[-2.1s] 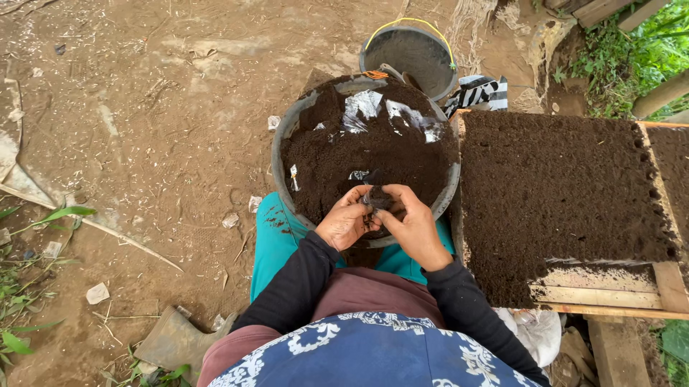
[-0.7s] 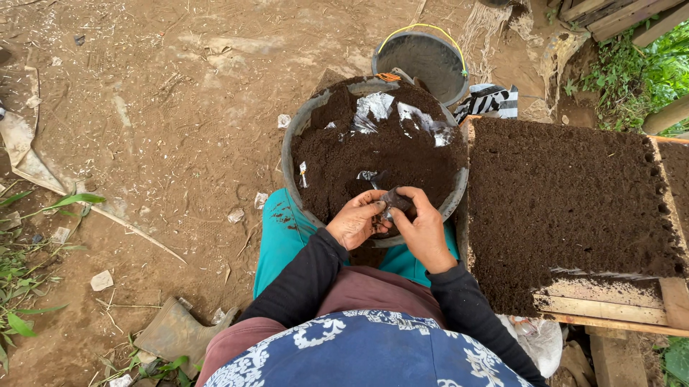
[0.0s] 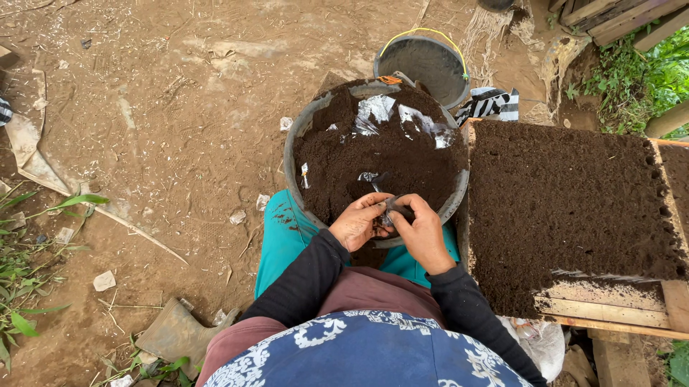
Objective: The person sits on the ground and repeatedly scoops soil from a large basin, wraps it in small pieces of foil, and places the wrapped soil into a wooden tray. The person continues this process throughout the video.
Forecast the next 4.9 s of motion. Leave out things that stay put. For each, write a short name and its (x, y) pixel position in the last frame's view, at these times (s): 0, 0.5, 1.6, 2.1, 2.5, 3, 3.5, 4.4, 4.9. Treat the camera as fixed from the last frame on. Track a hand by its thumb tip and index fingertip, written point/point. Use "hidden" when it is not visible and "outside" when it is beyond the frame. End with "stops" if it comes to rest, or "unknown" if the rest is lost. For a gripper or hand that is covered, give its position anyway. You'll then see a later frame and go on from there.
left hand: (387, 203)/(392, 197) (386, 203)/(392, 200) (392, 214)/(397, 208) (391, 212)/(393, 205) (389, 216)/(397, 209) (391, 219)/(396, 213) (381, 209)/(386, 204) (386, 212)/(391, 203) (385, 219)/(392, 200)
right hand: (393, 212)/(396, 203) (398, 210)/(397, 203) (408, 210)/(401, 205) (406, 210)/(400, 202) (408, 211)/(402, 207) (411, 204)/(405, 197) (390, 216)/(399, 197) stops

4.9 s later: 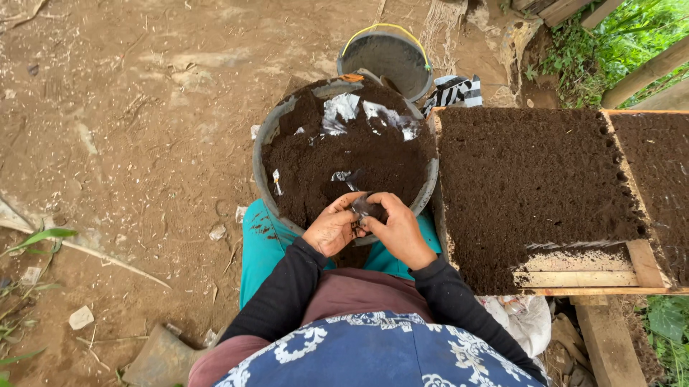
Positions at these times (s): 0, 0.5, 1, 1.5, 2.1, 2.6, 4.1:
small clear plastic seedling bag: (366, 211) (367, 210) (367, 204) (377, 204) stops
left hand: (361, 215)/(366, 196) (362, 216)/(366, 198) (359, 219)/(361, 194) (255, 150)/(177, 110) (295, 167)/(252, 133) (328, 208)/(305, 183) (328, 210)/(307, 187)
right hand: (367, 216)/(367, 199) (367, 216)/(366, 200) (371, 209)/(370, 198) (377, 209)/(378, 199) (381, 209)/(381, 200) (381, 210)/(382, 202) (380, 214)/(380, 206)

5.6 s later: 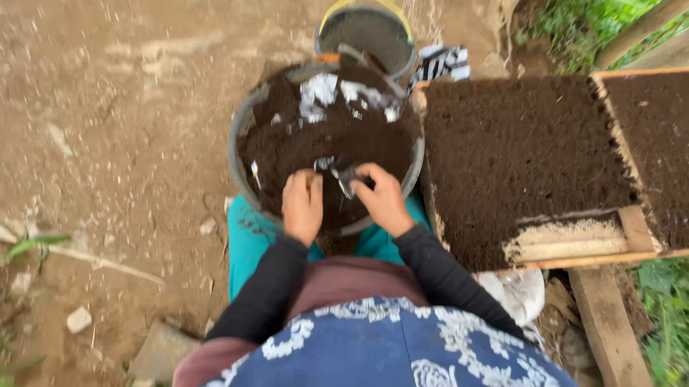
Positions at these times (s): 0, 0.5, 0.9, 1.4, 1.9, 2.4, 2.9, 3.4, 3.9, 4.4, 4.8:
small clear plastic seedling bag: (350, 181) (298, 190) (297, 194) (318, 179) (316, 177) (307, 175) (303, 181) (312, 167) (505, 186) (530, 248) (514, 251)
left hand: (318, 176)/(315, 177) (282, 169)/(308, 176) (279, 163)/(296, 178) (282, 167)/(310, 169) (285, 169)/(308, 167) (287, 159)/(298, 167) (288, 155)/(297, 171) (280, 153)/(304, 157) (322, 189)/(313, 187) (318, 190)/(310, 188) (318, 193)/(307, 190)
right hand: (353, 183)/(356, 172) (339, 153)/(335, 145) (319, 197)/(317, 188) (333, 131)/(339, 120) (327, 133)/(325, 118) (336, 162)/(319, 151) (325, 175)/(325, 165) (305, 180)/(317, 157) (503, 187)/(517, 185) (530, 252)/(542, 250) (524, 257)/(521, 242)

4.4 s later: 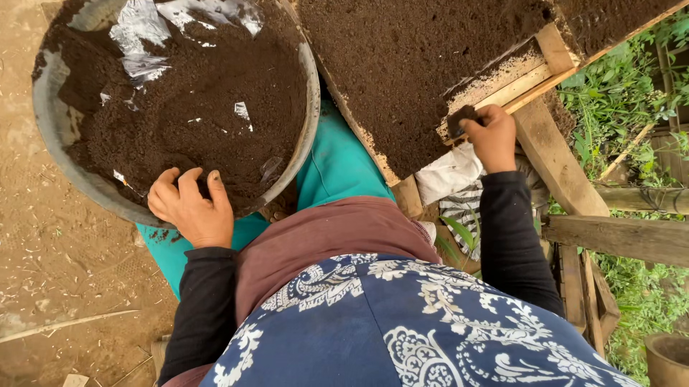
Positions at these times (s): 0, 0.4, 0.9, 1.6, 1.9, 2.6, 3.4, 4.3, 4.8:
small clear plastic seedling bag: (462, 120) (447, 132) hidden hidden hidden hidden hidden hidden hidden
small clear plastic seedling bag: (242, 112) (242, 112) (242, 112) (232, 112) (224, 132) (272, 158) (216, 84) (232, 108) (224, 111)
left hand: (210, 172)/(199, 174) (214, 174)/(198, 177) (203, 175)/(195, 175) (205, 181)/(203, 178) (208, 182)/(207, 178) (210, 185)/(206, 179) (211, 184)/(210, 183) (212, 184)/(210, 182) (188, 173)/(184, 167)
right hand: (462, 124)/(473, 117) (458, 135)/(451, 119) (392, 92)/(389, 87) (223, 121)/(212, 117) (227, 149)/(217, 141) (269, 164)/(263, 166) (224, 106)/(225, 92) (223, 131)/(220, 108) (220, 118)/(218, 121)

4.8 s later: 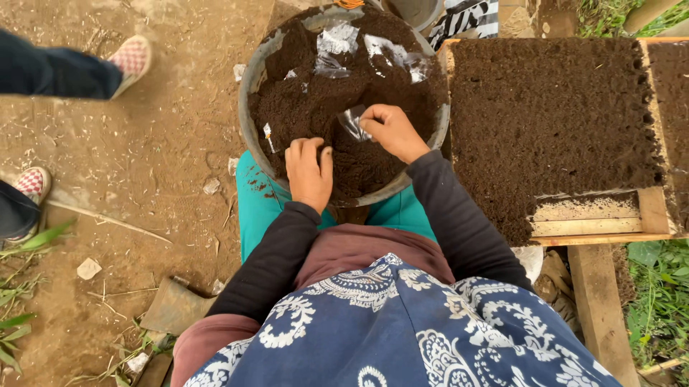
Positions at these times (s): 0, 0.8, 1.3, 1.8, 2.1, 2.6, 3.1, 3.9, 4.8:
small clear plastic seedling bag: (354, 123) (350, 151) (360, 149) (363, 158) (367, 160) (354, 159) (352, 157) (327, 130) (351, 135)
left hand: (324, 150)/(323, 145) (338, 150)/(341, 156) (347, 154)/(348, 157) (353, 151)/(356, 153) (364, 168)/(369, 170) (352, 154)/(358, 165) (346, 152)/(350, 148) (324, 134)/(328, 124) (351, 137)/(361, 145)
right hand: (365, 124)/(361, 126) (375, 125)/(366, 135) (370, 139)/(369, 140) (371, 141)/(368, 149) (378, 143)/(376, 149) (361, 158)/(358, 161) (356, 162)/(352, 158) (370, 95)/(373, 88) (375, 141)/(365, 137)

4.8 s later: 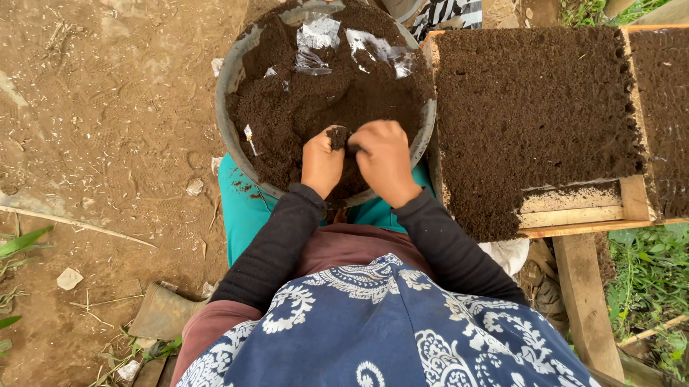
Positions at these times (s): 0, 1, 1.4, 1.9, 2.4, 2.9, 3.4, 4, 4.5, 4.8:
small clear plastic seedling bag: (337, 138) (309, 146) (319, 151) (304, 138) (308, 147) (325, 131) (566, 183) (532, 220) hidden hidden
left hand: (338, 139)/(348, 146) (285, 121)/(301, 138) (292, 133)/(309, 133) (285, 118)/(302, 125) (278, 118)/(299, 134) (292, 109)/(313, 110) (302, 136)/(310, 139) (309, 136)/(311, 142) (325, 159)/(317, 158) (322, 160)/(314, 159)
right hand: (362, 143)/(352, 139) (327, 132)/(328, 120) (328, 105)/(331, 86) (341, 120)/(325, 108) (325, 124)/(326, 105) (324, 140)/(330, 122) (554, 179)/(568, 182) (534, 222)/(533, 209) (465, 120)/(467, 125) (402, 58)/(420, 50)

